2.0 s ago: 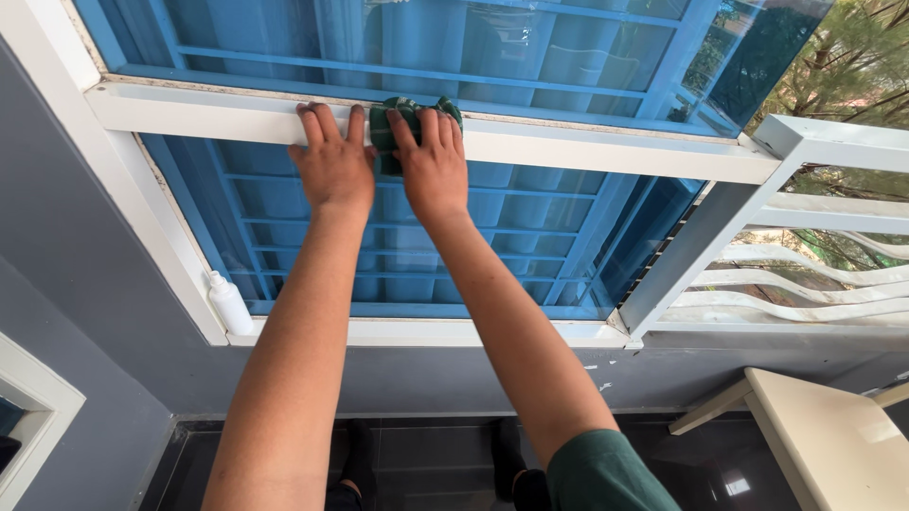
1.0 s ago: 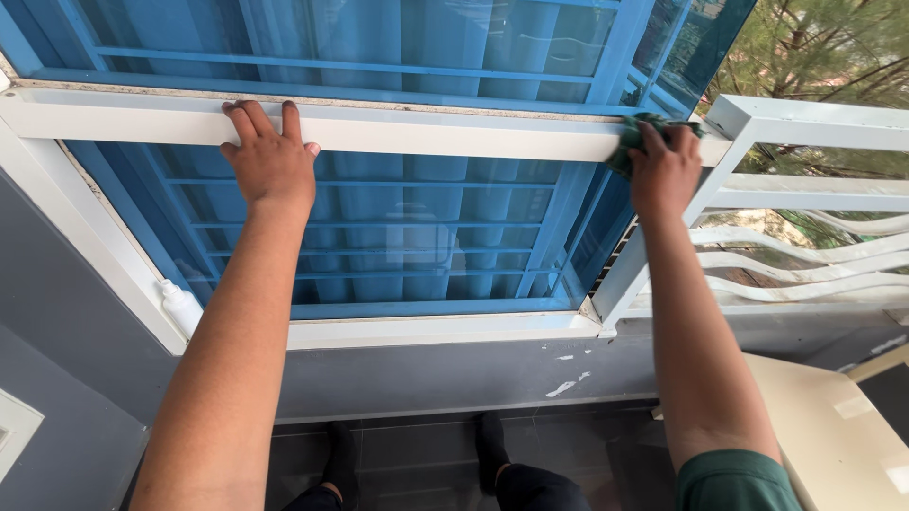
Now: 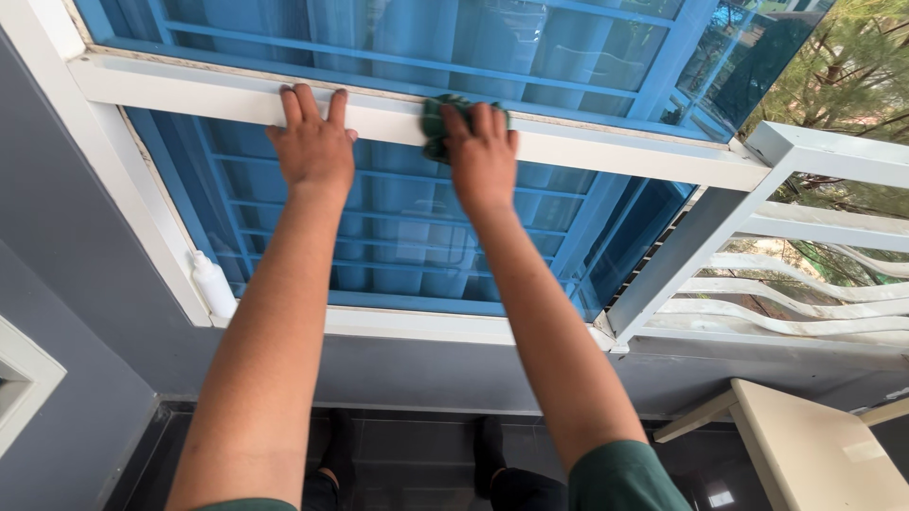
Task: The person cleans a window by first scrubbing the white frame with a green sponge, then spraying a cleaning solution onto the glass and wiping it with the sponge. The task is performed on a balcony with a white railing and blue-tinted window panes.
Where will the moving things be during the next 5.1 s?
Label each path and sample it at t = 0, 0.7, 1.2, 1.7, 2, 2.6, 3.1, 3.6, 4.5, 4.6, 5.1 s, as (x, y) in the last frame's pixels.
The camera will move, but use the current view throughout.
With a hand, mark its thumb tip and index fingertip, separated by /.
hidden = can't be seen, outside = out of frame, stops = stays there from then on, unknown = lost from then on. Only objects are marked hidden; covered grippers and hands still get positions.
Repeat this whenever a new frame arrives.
dark green sponge cloth: (460, 126) (702, 170) (543, 142) (387, 112) (474, 135) (723, 180) (522, 144) (375, 117) (701, 172) (698, 173) (447, 133)
left hand: (354, 132)/(338, 92) (356, 140)/(337, 104) (345, 130)/(328, 91) (343, 126)/(339, 95) (348, 134)/(332, 93) (350, 147)/(332, 109) (345, 136)/(328, 97) (338, 134)/(327, 96) (346, 143)/(328, 105) (345, 140)/(327, 103) (339, 136)/(320, 98)
right hand: (449, 142)/(447, 105) (688, 177)/(698, 151) (527, 161)/(524, 119) (372, 131)/(358, 84) (465, 152)/(458, 108) (706, 191)/(719, 158) (503, 160)/(507, 118) (367, 137)/(352, 90) (686, 183)/(700, 150) (679, 183)/(691, 149) (441, 155)/(431, 106)

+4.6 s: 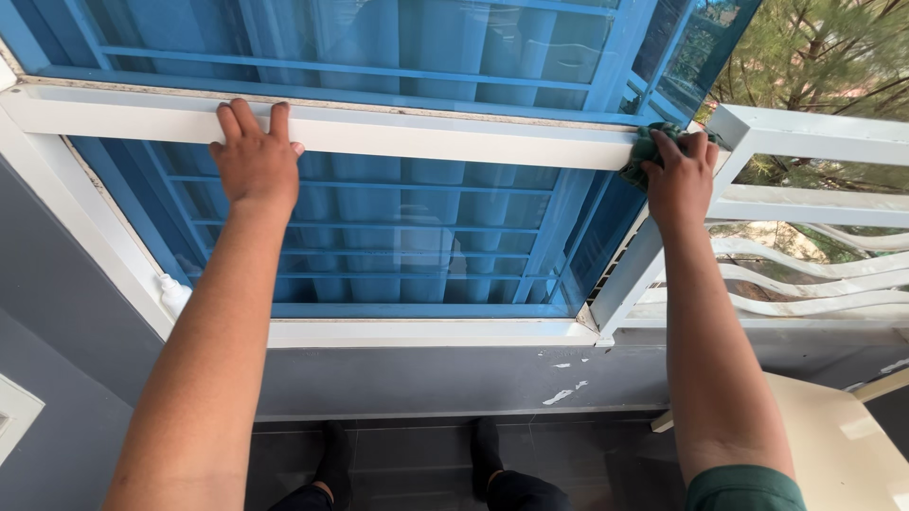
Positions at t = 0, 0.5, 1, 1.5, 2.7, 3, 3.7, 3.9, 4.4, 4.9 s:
dark green sponge cloth: (662, 155) (402, 130) (337, 118) (573, 146) (322, 122) (408, 129) (647, 152) (596, 152) (357, 128) (368, 128)
left hand: (301, 144)/(279, 108) (295, 141)/(272, 103) (287, 138)/(268, 99) (293, 144)/(275, 106) (278, 135)/(275, 102) (291, 140)/(273, 99) stops
right hand: (644, 166)/(653, 131) (399, 153)/(383, 104) (332, 140)/(315, 99) (559, 163)/(563, 125) (304, 144)/(291, 98) (398, 146)/(388, 106) (636, 161)/(644, 133) (582, 166)/(588, 132) (340, 148)/(332, 107) (355, 145)/(345, 107)

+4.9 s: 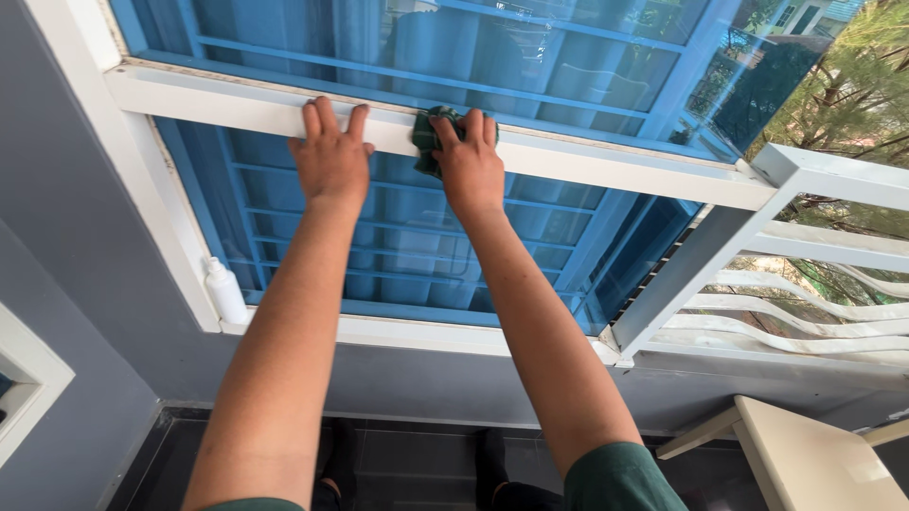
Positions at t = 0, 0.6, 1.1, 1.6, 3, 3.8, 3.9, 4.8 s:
dark green sponge cloth: (452, 139) (704, 183) (608, 172) (419, 136) (577, 161) (447, 142) (497, 151) (587, 166)
left hand: (372, 147)/(361, 108) (362, 150)/(347, 112) (363, 148)/(350, 110) (363, 144)/(349, 108) (358, 144)/(345, 107) (362, 145)/(349, 106) (362, 147)/(350, 109) (366, 149)/(342, 114)
right hand: (436, 154)/(434, 118) (689, 189)/(705, 163) (588, 191)/(597, 150) (400, 151)/(402, 114) (556, 174)/(563, 141) (435, 153)/(432, 120) (483, 163)/(485, 132) (571, 180)/(577, 146)

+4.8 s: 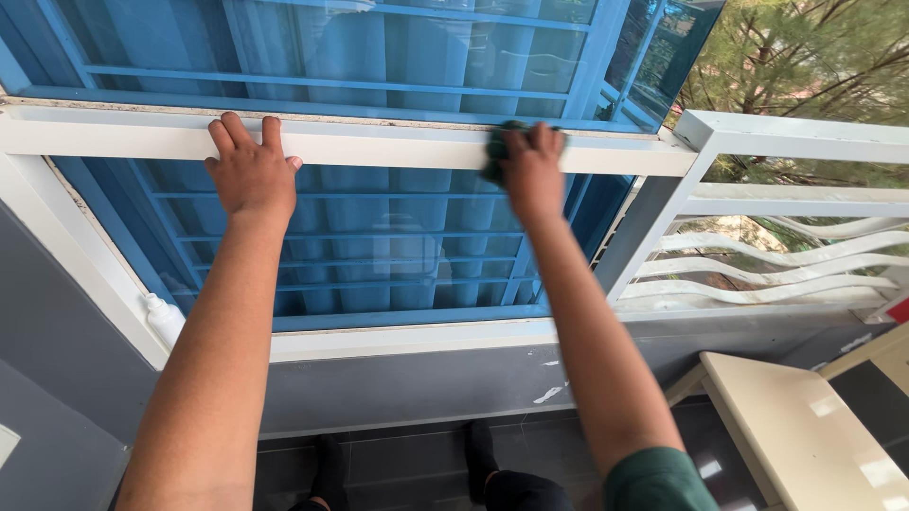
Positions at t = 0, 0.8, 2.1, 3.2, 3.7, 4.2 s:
dark green sponge cloth: (520, 152) (362, 146) (416, 145) (612, 154) (558, 155) (337, 134)
left hand: (299, 159)/(269, 126) (291, 163)/(263, 130) (284, 155)/(253, 119) (295, 161)/(264, 122) (284, 160)/(251, 122) (290, 152)/(260, 117)
right hand: (507, 166)/(508, 133) (352, 158)/(340, 127) (399, 159)/(397, 127) (603, 163)/(610, 139) (545, 174)/(546, 136) (327, 154)/(313, 116)

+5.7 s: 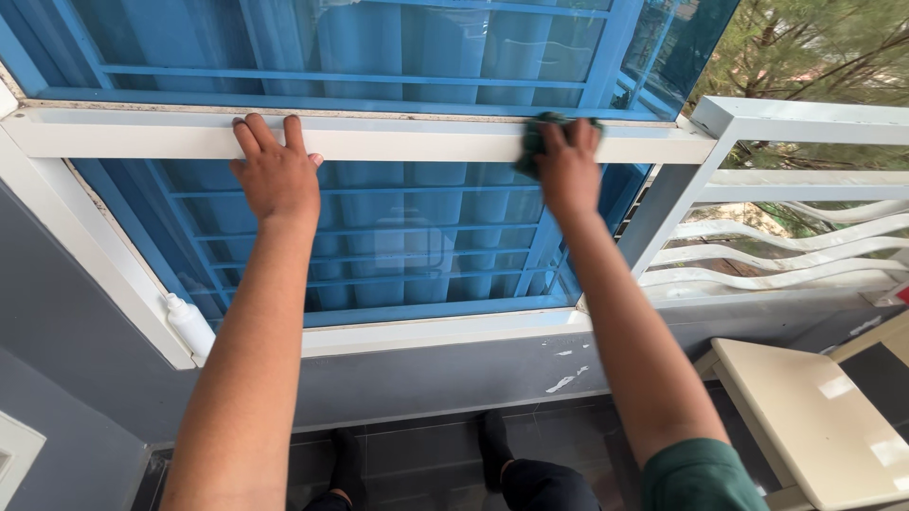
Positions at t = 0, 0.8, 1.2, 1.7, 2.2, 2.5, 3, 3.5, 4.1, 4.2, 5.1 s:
dark green sponge cloth: (557, 143) (438, 132) (643, 138) (591, 140) (373, 126) (397, 136) (602, 148) (609, 145) (347, 126) (338, 129) (659, 148)
right hand: (539, 161)/(543, 126) (425, 152)/(422, 116) (632, 140)/(643, 120) (578, 141)/(586, 121) (356, 139)/(349, 107) (387, 140)/(386, 117) (587, 150)/(598, 124) (593, 149)/(603, 123) (332, 125)/(310, 92) (323, 140)/(308, 106) (639, 163)/(654, 129)

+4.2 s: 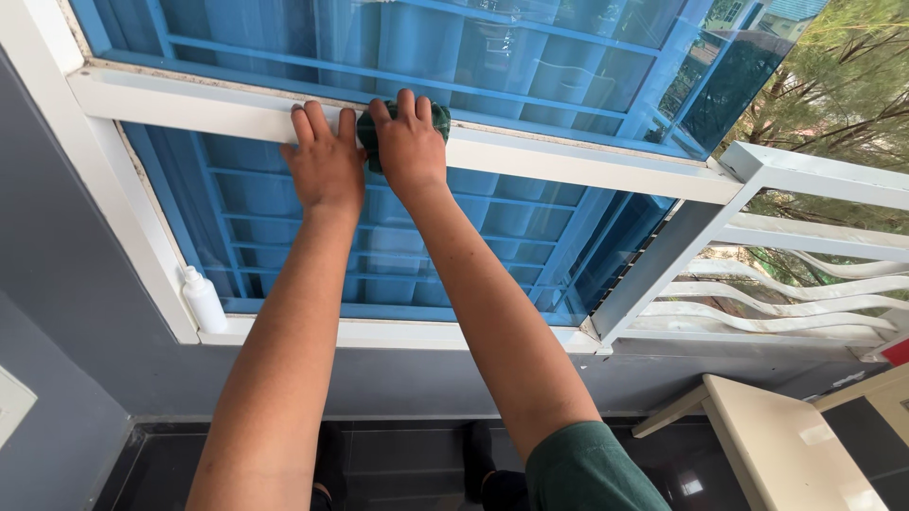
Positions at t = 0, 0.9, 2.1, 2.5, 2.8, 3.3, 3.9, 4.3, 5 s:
dark green sponge cloth: (401, 133) (700, 191) (410, 142) (502, 155) (662, 185) (658, 187) (406, 134) (457, 142) (693, 188)
right hand: (384, 142)/(376, 108) (679, 202)/(698, 172) (386, 160)/(388, 124) (487, 171)/(495, 138) (641, 192)/(662, 165) (638, 198)/(655, 169) (375, 153)/(378, 113) (435, 162)/(441, 126) (671, 205)/(689, 172)

